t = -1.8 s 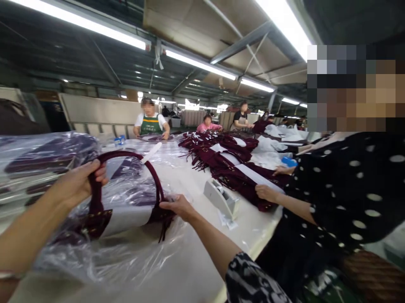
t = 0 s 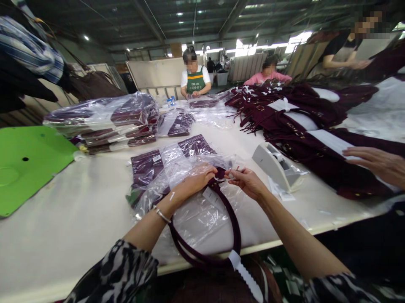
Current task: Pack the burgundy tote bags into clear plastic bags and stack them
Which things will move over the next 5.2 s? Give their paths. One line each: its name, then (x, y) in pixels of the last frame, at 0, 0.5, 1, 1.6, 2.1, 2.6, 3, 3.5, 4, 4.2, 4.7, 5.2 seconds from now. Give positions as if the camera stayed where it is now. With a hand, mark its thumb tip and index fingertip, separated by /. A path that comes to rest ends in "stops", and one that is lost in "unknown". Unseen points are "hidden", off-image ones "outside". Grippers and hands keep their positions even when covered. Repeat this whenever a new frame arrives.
burgundy tote bag: (185, 180) (186, 180) (187, 179) (184, 177) (181, 178) (182, 178) (182, 178) (181, 184) (182, 188) (181, 189) (182, 184) (184, 186)
left hand: (216, 176)/(220, 177) (207, 178)/(211, 180) (216, 177)/(217, 181) (213, 160)/(211, 164) (207, 162)/(208, 162) (208, 161)/(205, 164) (208, 161)/(204, 165) (214, 168)/(214, 171) (212, 175)/(210, 167) (215, 174)/(214, 171) (199, 152)/(196, 157) (207, 180)/(208, 179)
right hand: (231, 171)/(231, 171) (234, 170)/(233, 172) (234, 168)/(233, 170) (220, 169)/(219, 170) (224, 167)/(222, 169) (230, 163)/(224, 166) (223, 167)/(220, 174) (210, 183)/(207, 178) (212, 171)/(211, 175) (211, 170)/(212, 174) (216, 180)/(212, 167) (259, 190)/(264, 199)

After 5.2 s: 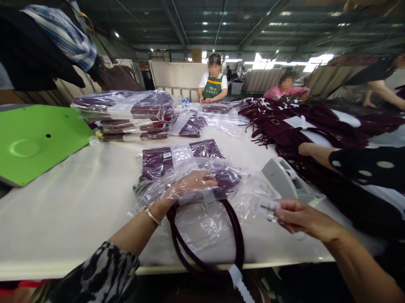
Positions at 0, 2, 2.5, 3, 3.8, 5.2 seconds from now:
burgundy tote bag: (193, 187) hidden hidden (189, 187) (185, 199) (199, 181)
clear plastic bag: (199, 192) (186, 199) (186, 199) (186, 199) (186, 199) (203, 186)
white hang tag with string: (209, 199) hidden hidden (229, 224) hidden (188, 187)

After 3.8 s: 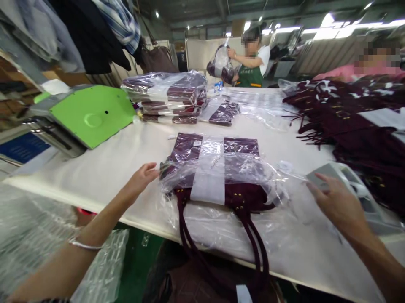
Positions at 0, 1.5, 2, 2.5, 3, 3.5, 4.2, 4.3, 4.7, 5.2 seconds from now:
burgundy tote bag: (210, 185) (228, 171) (231, 168) (235, 169) (225, 169) (221, 169) stops
clear plastic bag: (218, 192) (235, 176) (239, 177) (217, 177) stops
white hang tag with string: hidden (213, 174) (213, 174) (213, 174) (215, 172) (226, 160) (248, 144) (247, 144) (247, 144) (235, 132)
left hand: (164, 166)/(161, 163) (179, 159)/(184, 154) unknown
right hand: (304, 179)/(307, 174) (223, 158)/(223, 156) (226, 158)/(225, 157) (342, 169)/(353, 155) (226, 152)/(221, 144) (221, 152)/(223, 141) (239, 144)/(235, 146) (236, 145)/(232, 147) (230, 146)/(227, 148) (219, 134)/(218, 139)

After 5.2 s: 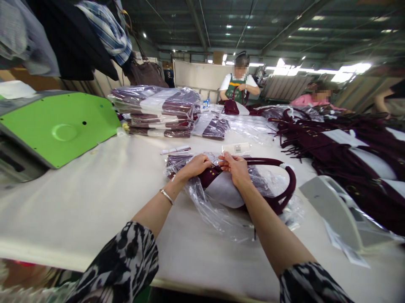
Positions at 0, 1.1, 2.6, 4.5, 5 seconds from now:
white hang tag with string: (235, 149) (207, 155) (209, 162) (281, 199) (282, 202)
left hand: (210, 164)/(208, 169) (207, 151)/(203, 156) (207, 159)/(202, 164) unknown
right hand: (222, 151)/(221, 156) (211, 158)/(217, 147) (214, 160)/(213, 161) (334, 212)/(290, 200) unknown

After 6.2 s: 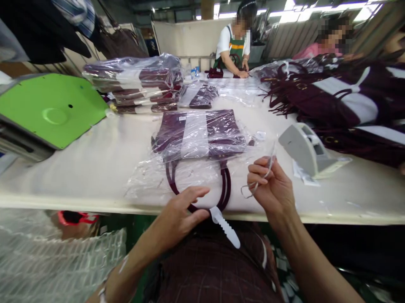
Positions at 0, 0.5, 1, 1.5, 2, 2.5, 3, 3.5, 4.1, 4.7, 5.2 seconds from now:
white hang tag with string: (272, 157) (276, 178) (257, 180) (238, 183) (231, 195) (246, 202) (241, 201) (232, 206) (233, 179) (234, 181) (236, 183)
left hand: (204, 208)/(205, 188) (239, 184)/(234, 188) (230, 172)/(231, 177) (220, 154)/(220, 149) (235, 177)/(234, 176) (231, 163)/(227, 168) (238, 161)/(234, 166) (232, 174)/(230, 171) (223, 151)/(223, 150) (215, 150)/(217, 150) (216, 149)/(216, 150)
right hand: (271, 155)/(270, 161) (294, 174)/(288, 171) (221, 179)/(219, 170) (230, 164)/(228, 167) (237, 161)/(235, 160) (238, 190)/(237, 179) (238, 176)/(236, 170) (236, 171)/(238, 174) (229, 143)/(229, 146) (219, 152)/(220, 154) (215, 154)/(215, 153)

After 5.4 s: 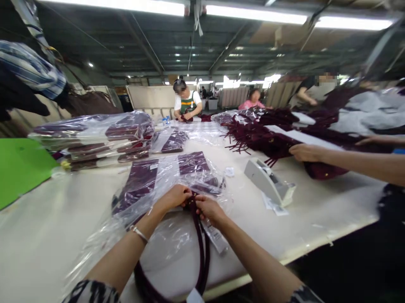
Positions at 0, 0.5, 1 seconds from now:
white hang tag with string: (216, 237) (211, 217) (207, 209)
left hand: (194, 195)/(191, 198) (194, 182)/(192, 184) (190, 181)/(188, 185)
right hand: (193, 202)/(191, 202) (197, 194)/(197, 192) (199, 192)/(199, 189)

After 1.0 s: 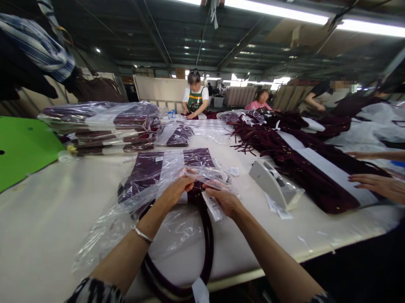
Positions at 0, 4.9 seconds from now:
burgundy tote bag: (174, 183) (177, 205)
clear plastic bag: (166, 202) (180, 241)
left hand: (199, 177)/(196, 181) outside

